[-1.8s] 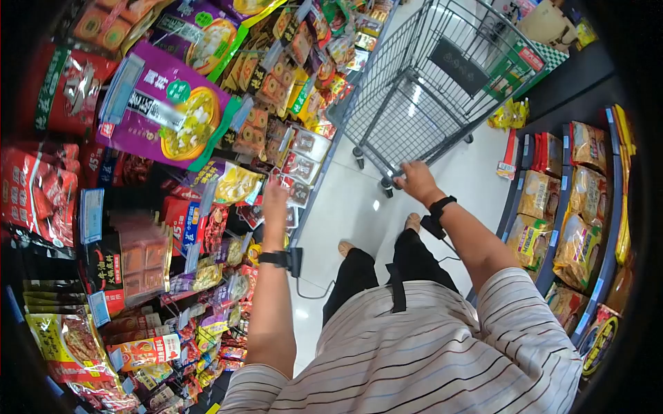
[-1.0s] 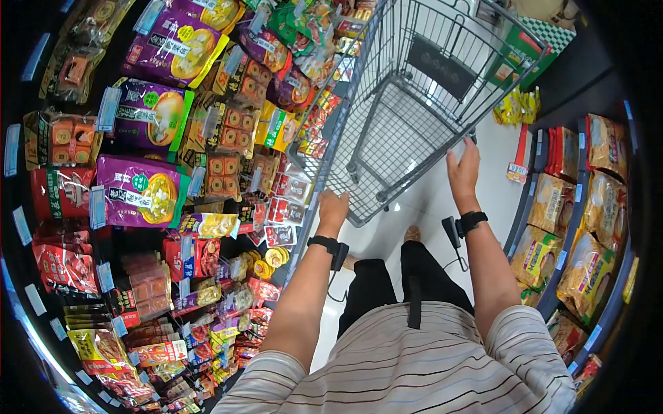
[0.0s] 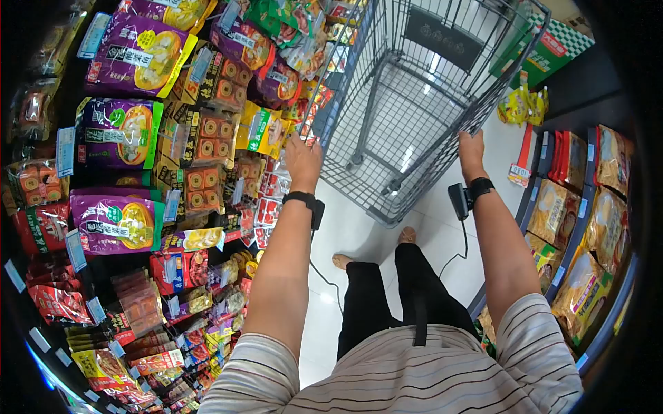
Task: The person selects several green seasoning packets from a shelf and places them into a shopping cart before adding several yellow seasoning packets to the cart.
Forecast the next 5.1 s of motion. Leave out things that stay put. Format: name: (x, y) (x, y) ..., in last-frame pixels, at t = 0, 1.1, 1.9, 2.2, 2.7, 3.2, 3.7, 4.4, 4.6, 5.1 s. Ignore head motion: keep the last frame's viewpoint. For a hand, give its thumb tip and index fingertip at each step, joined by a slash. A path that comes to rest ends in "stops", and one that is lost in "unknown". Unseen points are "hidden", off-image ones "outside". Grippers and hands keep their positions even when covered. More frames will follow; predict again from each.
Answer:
gray wire shopping cart: (409, 103) (427, 79) (424, 49) (424, 34) (424, 15) outside outside stops
left hand: (316, 145)/(294, 132) (351, 106)/(335, 100) (345, 85)/(330, 77) (349, 72)/(332, 62) (355, 43)/(340, 34) (366, 26)/(352, 19) (375, 15)/(359, 11) (363, 78)/(356, 88) (344, 110)/(346, 124) (308, 113)/(314, 124)
right hand: (463, 131)/(473, 128) (491, 86)/(500, 90) (483, 63)/(489, 66) (482, 56)/(486, 59) (480, 34)/(482, 38) (483, 22)/(488, 24) (479, 5)/(483, 9) (468, 20)/(472, 28) (468, 22)/(471, 30) (470, 26)/(477, 32)

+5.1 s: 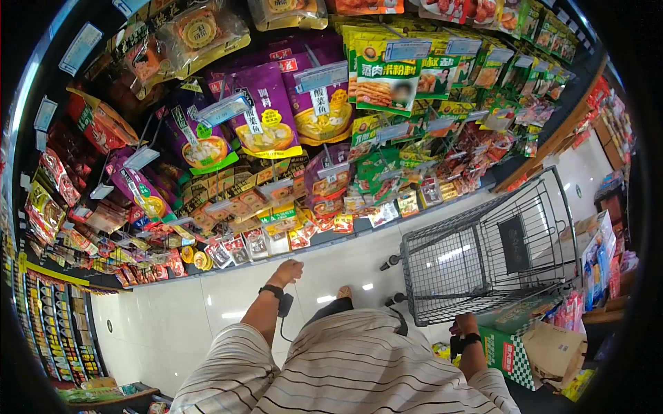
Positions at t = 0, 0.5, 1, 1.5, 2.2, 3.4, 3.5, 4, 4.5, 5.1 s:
left hand: (304, 263)/(302, 267) (312, 166)/(303, 146) (292, 130)/(274, 115) (282, 141)/(266, 128) (228, 126)/(217, 119) (233, 123)/(228, 126) (233, 122)/(229, 125) (235, 121)/(227, 124) (233, 121)/(227, 120) (261, 160)/(254, 153)
right hand: (457, 316)/(454, 324) (436, 277)/(434, 281) (417, 255)/(416, 258) (377, 203)/(375, 193) (301, 160)/(303, 141) (327, 200)/(326, 184) (328, 201)/(326, 186) (336, 209)/(336, 191) (338, 211)/(339, 194) (345, 216)/(344, 204)

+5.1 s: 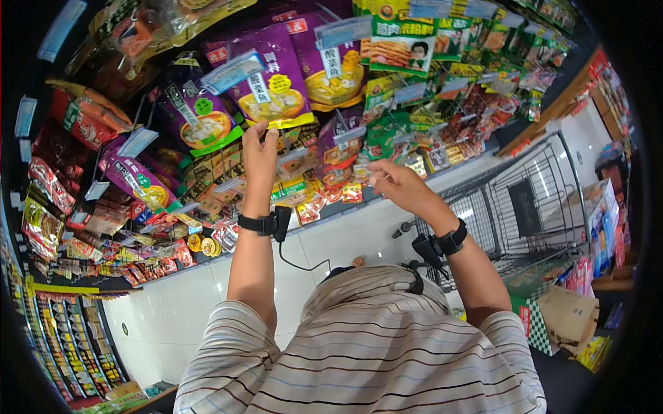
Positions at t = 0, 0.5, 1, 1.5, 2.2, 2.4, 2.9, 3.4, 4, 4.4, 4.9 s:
gray wire shopping cart: (495, 217) (495, 217) (495, 217) (495, 217) (490, 225) (488, 224) (484, 223) stops
bunch of green seasoning packets: (388, 136) (388, 136) (388, 136) (388, 136) (399, 141) (400, 140) (396, 141) (396, 141) (396, 141) (398, 145) (410, 169)
left hand: (273, 129)/(264, 123) (327, 164)/(326, 160) (387, 190)/(378, 185) (400, 190)/(389, 183) (383, 142)/(379, 123) (385, 138)/(381, 117) (385, 135)/(381, 114) (384, 135)/(379, 121) (385, 138)/(382, 132) (387, 139)/(385, 138) (404, 164)/(402, 165)
right hand: (373, 182)/(369, 169) (414, 194)/(409, 190) (450, 236)/(448, 235) (461, 270)/(461, 269) (495, 260)/(496, 256) (492, 261)/(494, 258) (493, 259)/(495, 256) (493, 256)/(496, 254) stops

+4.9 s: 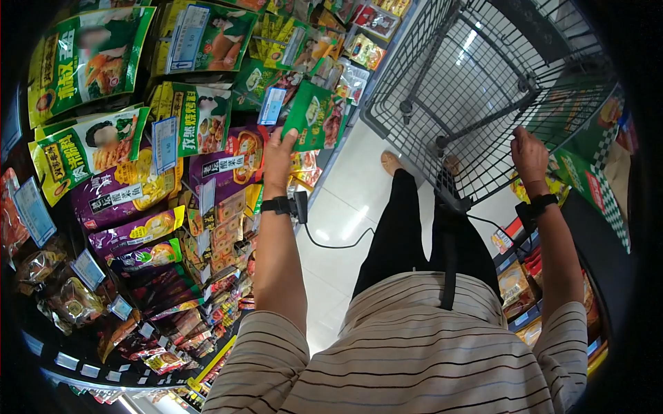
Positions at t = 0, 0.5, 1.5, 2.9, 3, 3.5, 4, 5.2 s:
gray wire shopping cart: (479, 81) (501, 81) stops
bunch of green seasoning packets: (315, 117) (345, 157) (400, 166) (419, 145) (421, 145) (430, 135) (443, 114) (470, 129)
left hand: (295, 131)/(299, 127) (320, 179)/(323, 175) (340, 148)/(346, 137) (374, 114)/(378, 106) (377, 114)/(380, 105) (396, 108)/(399, 101) (441, 111)/(439, 102) (473, 141)/(470, 136)
right hand: (517, 138)/(519, 135) (492, 123)/(492, 109) (439, 172)/(430, 160) (475, 150)/(456, 153) (477, 150)/(458, 153) (491, 148)/(472, 149) (530, 128)/(519, 117) unknown

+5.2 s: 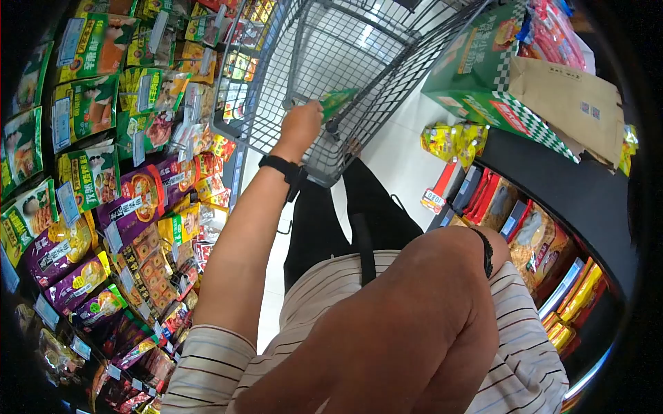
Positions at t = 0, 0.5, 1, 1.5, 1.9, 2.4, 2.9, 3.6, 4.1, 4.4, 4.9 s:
gray wire shopping cart: (337, 62) (335, 59) (320, 40) (321, 46) (321, 49) (307, 46) stops
bunch of green seasoning packets: (143, 132) (143, 132) (143, 132) (143, 132) (143, 132) (143, 129) (147, 128) (152, 128) stops
left hand: (320, 115)/(318, 111) (338, 153)/(336, 148) (305, 130)/(303, 124) (143, 172)/(148, 167) (138, 154)/(125, 158) (130, 141)/(131, 149) (127, 146)/(130, 143) (128, 150)/(123, 151) stops
right hand: outside outside (258, 197)/(255, 216) (344, 127)/(341, 124) (342, 129)/(340, 123) (288, 121)/(284, 119) (158, 137)/(158, 138) (185, 147)/(188, 150) (207, 158)/(207, 160) (208, 160)/(209, 163) (213, 165)/(213, 169)

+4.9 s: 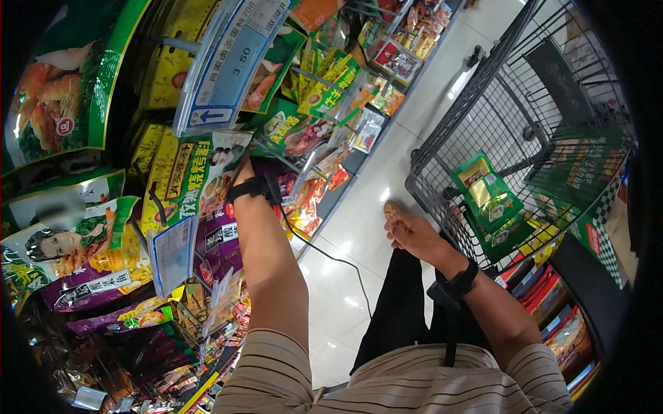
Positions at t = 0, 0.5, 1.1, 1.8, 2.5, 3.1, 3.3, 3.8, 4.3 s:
bunch of green seasoning packets: (292, 130) (291, 130) (288, 127) (292, 133) (294, 136) (305, 146) (315, 151) (323, 158) (346, 184)
left hand: (240, 141)/(227, 138) (239, 143)/(226, 140) (250, 158)/(236, 153) (262, 176)/(248, 167) (260, 161)/(251, 150) (273, 174)/(265, 155) (275, 179)/(267, 161) (284, 190)/(278, 173) (311, 205)/(312, 203)
right hand: (392, 229)/(388, 232) (400, 237)/(397, 240) (395, 240)/(391, 243) (398, 246)/(394, 249) (404, 247)/(401, 251) (411, 246)/(408, 252) (411, 246)/(407, 252) (413, 246)/(410, 251) (416, 248)/(412, 253)

